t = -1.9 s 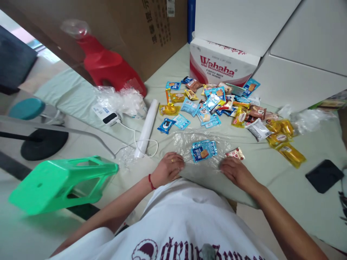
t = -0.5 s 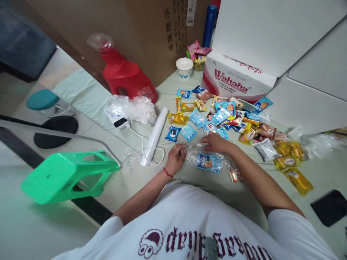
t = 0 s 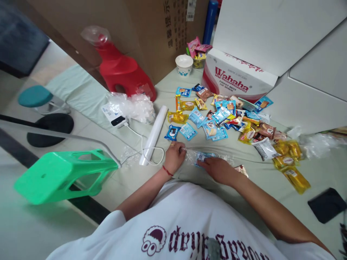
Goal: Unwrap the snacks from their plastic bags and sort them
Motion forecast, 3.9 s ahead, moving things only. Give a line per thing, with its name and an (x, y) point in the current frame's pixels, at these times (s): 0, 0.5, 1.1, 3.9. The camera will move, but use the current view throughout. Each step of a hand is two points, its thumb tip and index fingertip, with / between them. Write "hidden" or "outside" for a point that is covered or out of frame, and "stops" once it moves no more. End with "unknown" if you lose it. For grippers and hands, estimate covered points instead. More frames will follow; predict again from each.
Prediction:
blue biscuit packet: (205, 157) (212, 158) (210, 158) (331, 120)
clear plastic film: (206, 157) (225, 159) (220, 161) (331, 120)
white paper cup: (184, 65) (184, 65) (184, 65) (209, 133)
left hand: (183, 150)/(185, 149) (205, 158)/(211, 158) (209, 158)/(204, 155) (200, 143)/(209, 142)
right hand: (208, 170)/(198, 164) (210, 179)/(201, 169) (217, 160)/(213, 162) (207, 141)/(203, 137)

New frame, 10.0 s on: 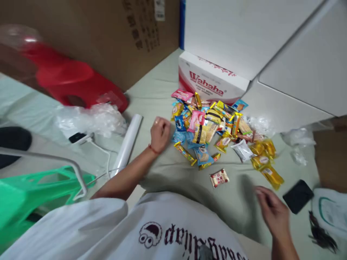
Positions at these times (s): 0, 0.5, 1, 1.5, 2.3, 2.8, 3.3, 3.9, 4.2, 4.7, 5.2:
red and white snack packet: (220, 178) (232, 149) (234, 154) stops
clear plastic film: (299, 155) (299, 155) (289, 138) (283, 153) (192, 176) (192, 173) (182, 172) (189, 163) (187, 158) (197, 163) (206, 157)
crumpled clear plastic wad: (299, 137) (299, 137) (299, 137) (299, 137) (290, 136) (299, 157) (263, 115) (256, 120) stops
gold snack bar: (185, 153) (201, 145) (199, 151) stops
left hand: (171, 126)/(173, 128) (214, 152)/(214, 149) (177, 178)/(173, 183) (184, 172)/(185, 175) (197, 172)/(191, 172) (198, 170)/(193, 172) (186, 179)/(186, 162) (193, 171)/(195, 152) (187, 164)/(187, 150) (194, 161)/(192, 165) (197, 164)/(193, 163)
right hand: (259, 195)/(257, 190) (226, 161)/(224, 157) (275, 137)/(276, 136) (271, 152)/(268, 154) (275, 132)/(284, 130) (292, 154)/(298, 154) (255, 121)/(263, 112) (194, 174)/(191, 167) (203, 166)/(203, 166) (200, 167)/(199, 167) (213, 158)/(214, 153)

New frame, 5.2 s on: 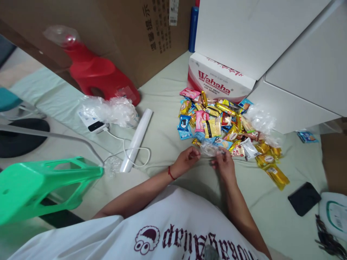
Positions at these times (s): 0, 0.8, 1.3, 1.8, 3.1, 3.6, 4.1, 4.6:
clear plastic film: (210, 150) (208, 158) (208, 155) (204, 159) (193, 166) (202, 170) (215, 179) (219, 184)
left hand: (202, 156)/(198, 155) (203, 149)/(201, 153) (206, 157)/(200, 153) (190, 146)/(191, 156) (176, 151)/(176, 144) (200, 171)/(211, 170) (220, 176)/(210, 177) (219, 182)/(212, 181)
right hand: (217, 151)/(218, 148) (219, 170)/(219, 168) (210, 160)/(210, 160) (217, 164)/(219, 159) (216, 155)/(213, 155) (211, 164)/(211, 164) (216, 168)/(218, 169) (229, 173)/(228, 173)

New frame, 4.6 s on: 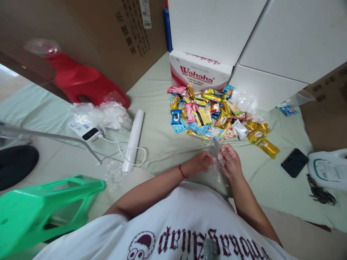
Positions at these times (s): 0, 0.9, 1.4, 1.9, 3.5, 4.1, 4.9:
clear plastic film: (216, 160) (207, 162) (216, 165) (204, 162) (197, 160) stops
light blue snack packet: hidden hidden hidden (213, 133) (213, 133) (238, 134) (196, 155)
left hand: (216, 159)/(210, 161) (187, 167)/(192, 153) (207, 158)/(205, 158) (172, 145)/(171, 154) (181, 153)/(179, 141) (184, 154)/(182, 142) (179, 185)/(185, 173)
right hand: (222, 148)/(223, 150) (221, 170)/(218, 161) (217, 161)/(216, 164) (230, 155)/(229, 160) (236, 154)/(237, 153) (246, 130)/(244, 132) (207, 190)/(204, 180)

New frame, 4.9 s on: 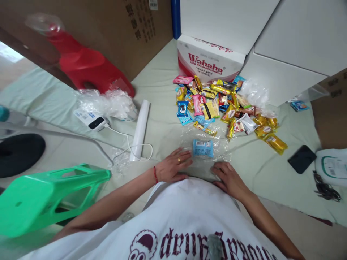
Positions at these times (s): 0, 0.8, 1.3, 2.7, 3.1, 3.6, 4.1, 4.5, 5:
clear plastic film: (206, 150) (209, 143) (203, 140) (216, 141) (237, 147) (273, 120) (297, 101) stops
light blue snack packet: (203, 148) (203, 148) (203, 145) (212, 144) (234, 152) (269, 123) (297, 101) stops
clear plastic film: hidden hidden hidden (268, 112) (268, 112) (268, 112) (269, 110) (231, 125) (213, 143)
left hand: (185, 176)/(192, 165) (188, 135)/(187, 129) (191, 138)/(191, 127) (209, 149)/(207, 147) (217, 164)/(228, 151) (184, 149)/(186, 146) (187, 149)/(189, 146) (215, 128)/(215, 137) (212, 136)/(213, 138)
right hand: (214, 182)/(211, 172) (222, 135)/(221, 130) (208, 135)/(204, 136) (215, 148)/(213, 151) (237, 153)/(231, 152) unknown

